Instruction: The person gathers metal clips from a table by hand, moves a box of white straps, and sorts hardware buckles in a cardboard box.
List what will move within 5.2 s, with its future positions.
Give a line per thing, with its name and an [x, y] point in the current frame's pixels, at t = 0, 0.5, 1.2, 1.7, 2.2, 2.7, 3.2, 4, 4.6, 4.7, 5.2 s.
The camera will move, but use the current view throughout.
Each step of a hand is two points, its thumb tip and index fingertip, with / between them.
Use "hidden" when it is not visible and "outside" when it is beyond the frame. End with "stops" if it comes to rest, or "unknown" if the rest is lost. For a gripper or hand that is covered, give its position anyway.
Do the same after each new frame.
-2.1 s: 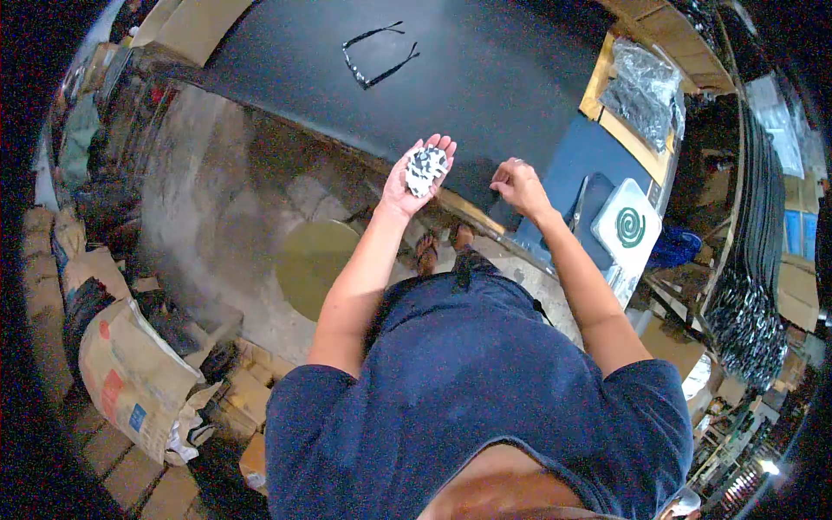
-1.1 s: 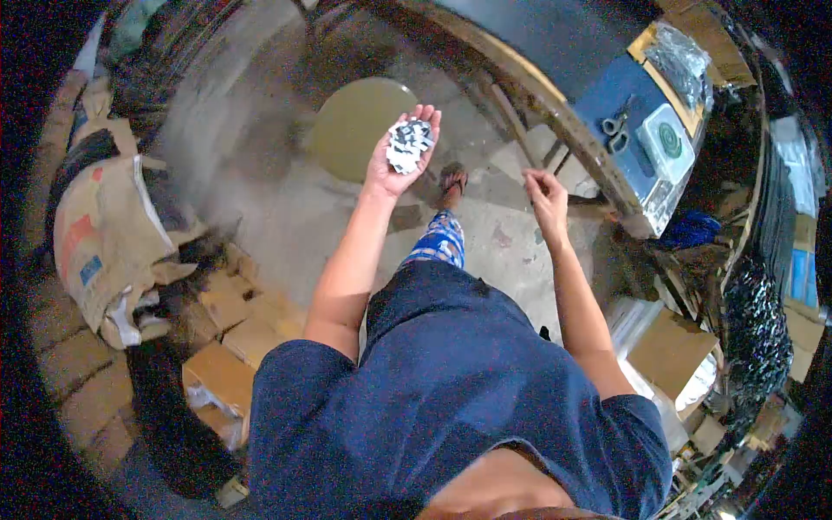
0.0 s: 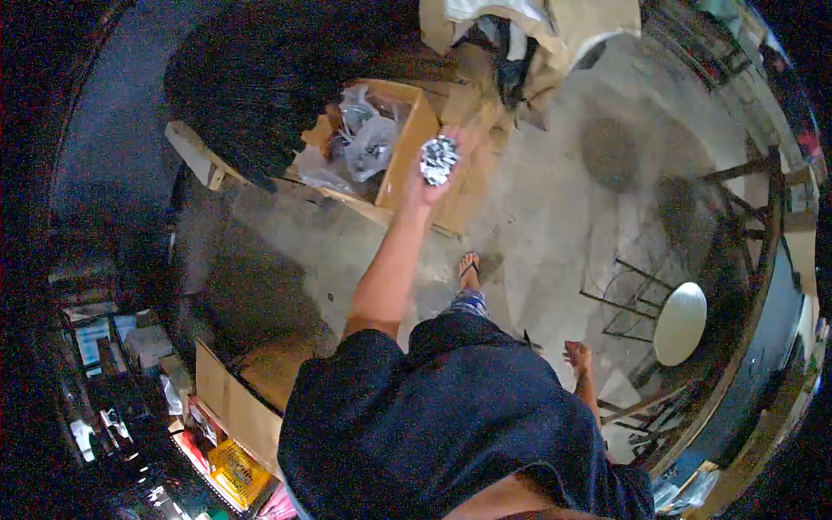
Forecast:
handful of small black and white clips: [438, 160] [404, 172] [408, 165] [408, 165] hidden hidden hidden hidden hidden hidden hidden
left hand: [391, 127]/[404, 112] [392, 161]/[402, 151] [385, 139]/[398, 138] [398, 148]/[396, 157] [350, 119]/[337, 107] [566, 238]/[549, 230] [598, 365]/[611, 351] [631, 369]/[625, 363] [617, 394]/[614, 387] [615, 399]/[612, 393] [570, 437]/[570, 428]
right hand: [551, 329]/[548, 328] [590, 362]/[586, 361] [582, 363]/[578, 361] [579, 363]/[575, 361] [531, 323]/[530, 325] [562, 380]/[557, 386] [481, 424]/[481, 426] [585, 424]/[581, 418] [507, 403]/[505, 401] [505, 406]/[500, 403] [470, 445]/[466, 439]

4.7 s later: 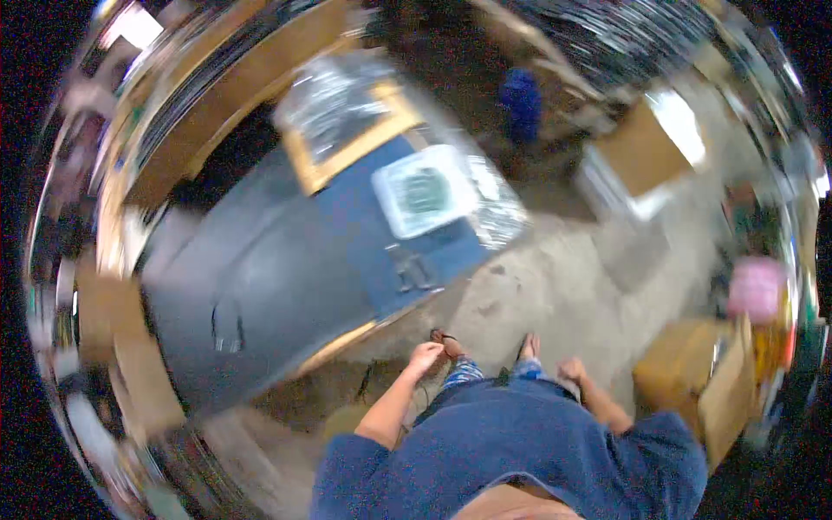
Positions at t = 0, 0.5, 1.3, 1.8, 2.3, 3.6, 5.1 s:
cardboard box of white straps: [650, 143] [650, 143] [650, 143] [650, 143] [658, 143] [664, 171] [490, 419]
left hand: [443, 347]/[443, 349] [517, 317]/[509, 320] [651, 208]/[638, 218] [671, 137]/[653, 148] [668, 146]/[656, 159] [666, 200]/[658, 211] [541, 513]/[544, 510]
right hand: [557, 366]/[558, 369] [611, 342]/[610, 345] [650, 330]/[646, 334] [716, 180]/[716, 183] [690, 124]/[689, 122] [707, 140]/[709, 143] [508, 359]/[512, 350]

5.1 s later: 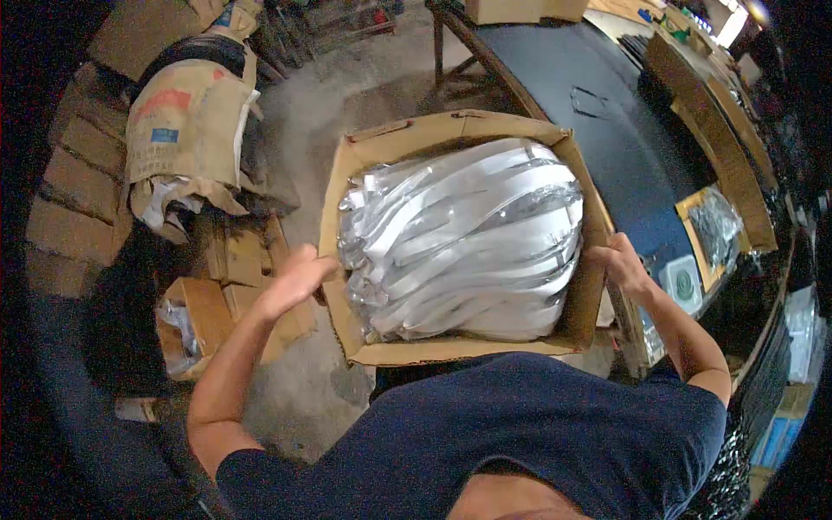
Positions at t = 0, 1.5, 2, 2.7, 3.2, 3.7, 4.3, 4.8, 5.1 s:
cardboard box of white straps: [462, 240] [481, 198] [500, 205] [507, 199] [495, 193] [495, 193] hidden hidden hidden
left hand: [335, 253]/[329, 264] [402, 90]/[386, 95] [465, 83]/[462, 91] [498, 58]/[473, 82] [485, 63]/[486, 79] [373, 88]/[369, 90] [396, 59]/[395, 65] [360, 39]/[359, 42] [373, 27]/[370, 32]
right hand: [587, 245]/[586, 256] [556, 259]/[552, 274] [556, 286]/[549, 309] [551, 292]/[562, 310] [507, 9]/[525, 8] [446, 42]/[452, 48] [423, 15]/[426, 20] outside [449, 24]/[452, 27]

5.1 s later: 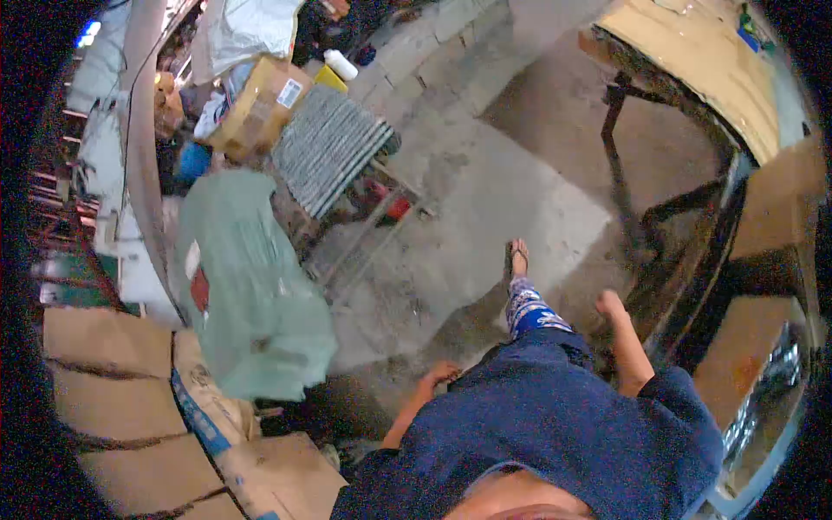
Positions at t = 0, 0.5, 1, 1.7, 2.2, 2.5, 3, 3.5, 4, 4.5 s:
left hand: [453, 363]/[452, 367] [446, 182]/[448, 188] [437, 86]/[437, 89] [509, 2]/[507, 7] outside outside outside outside unknown
right hand: [592, 303]/[596, 302] [562, 182]/[568, 186] [540, 99]/[546, 104] [567, 3]/[572, 9] outside outside outside outside outside outside

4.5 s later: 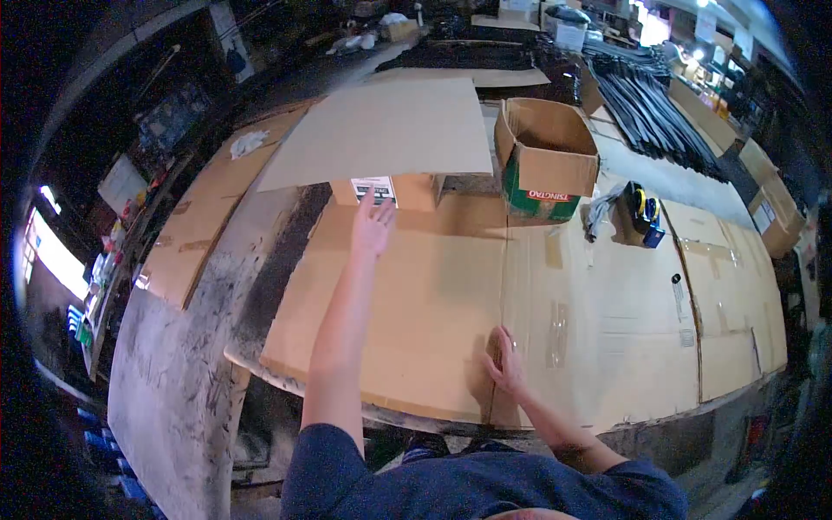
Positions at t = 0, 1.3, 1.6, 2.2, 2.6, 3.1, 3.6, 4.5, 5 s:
flat cardboard sheet: [386, 130] [393, 103] [460, 77] [555, 100] [549, 88] [559, 73] [591, 93] [586, 104] [551, 123]
open brown and green cardboard box: [546, 159] [546, 159] [546, 159] [546, 159] [535, 163] [559, 175] [556, 171] [549, 176] [549, 203]
left hand: [369, 193]/[377, 194] [367, 123]/[371, 120] [449, 85]/[456, 87] [539, 98]/[546, 97] [493, 68]/[499, 67] [502, 46]/[510, 46] [533, 61]/[543, 59] [524, 71]/[533, 68] [434, 77]/[446, 70]
right hand: [486, 357]/[500, 330] [493, 350]/[500, 332] [493, 354]/[502, 332] [492, 349]/[503, 327] [543, 174]/[559, 144] [548, 237]/[547, 227] [547, 238]/[545, 224] [547, 246]/[542, 233] [552, 253]/[551, 236]

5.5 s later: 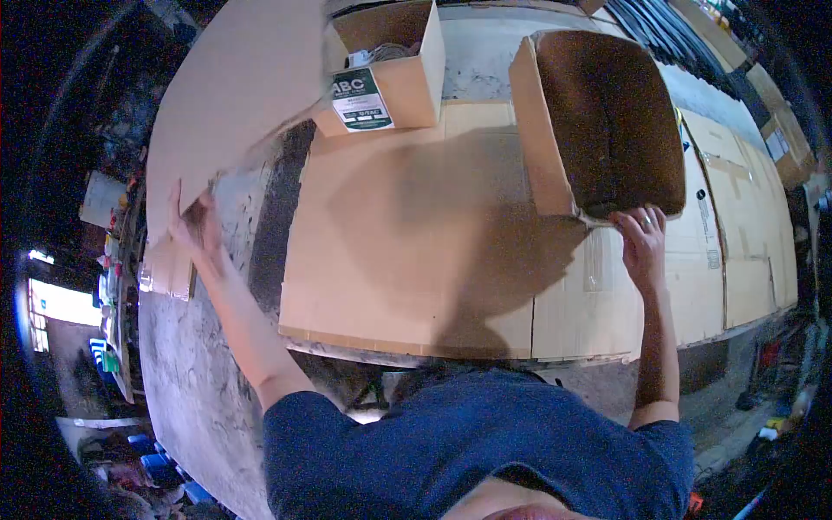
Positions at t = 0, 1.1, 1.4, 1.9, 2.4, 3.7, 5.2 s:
flat cardboard sheet: [238, 94] [304, 252] [401, 228] stops
open brown and green cardboard box: [601, 127] [598, 201] [579, 205] [588, 248] [596, 267] [589, 263] [573, 267]
left hand: [179, 198]/[183, 184] [329, 349]/[339, 361] [580, 169]/[574, 167] [572, 199]/[571, 198] [572, 233]/[573, 234] [578, 225]/[583, 229] [595, 206]/[598, 201]
right hand: [624, 225]/[621, 216] [605, 322]/[594, 304] [576, 327]/[567, 312] [600, 360]/[594, 346] [628, 374]/[625, 367] [626, 368]/[623, 359] [611, 214]/[608, 207]

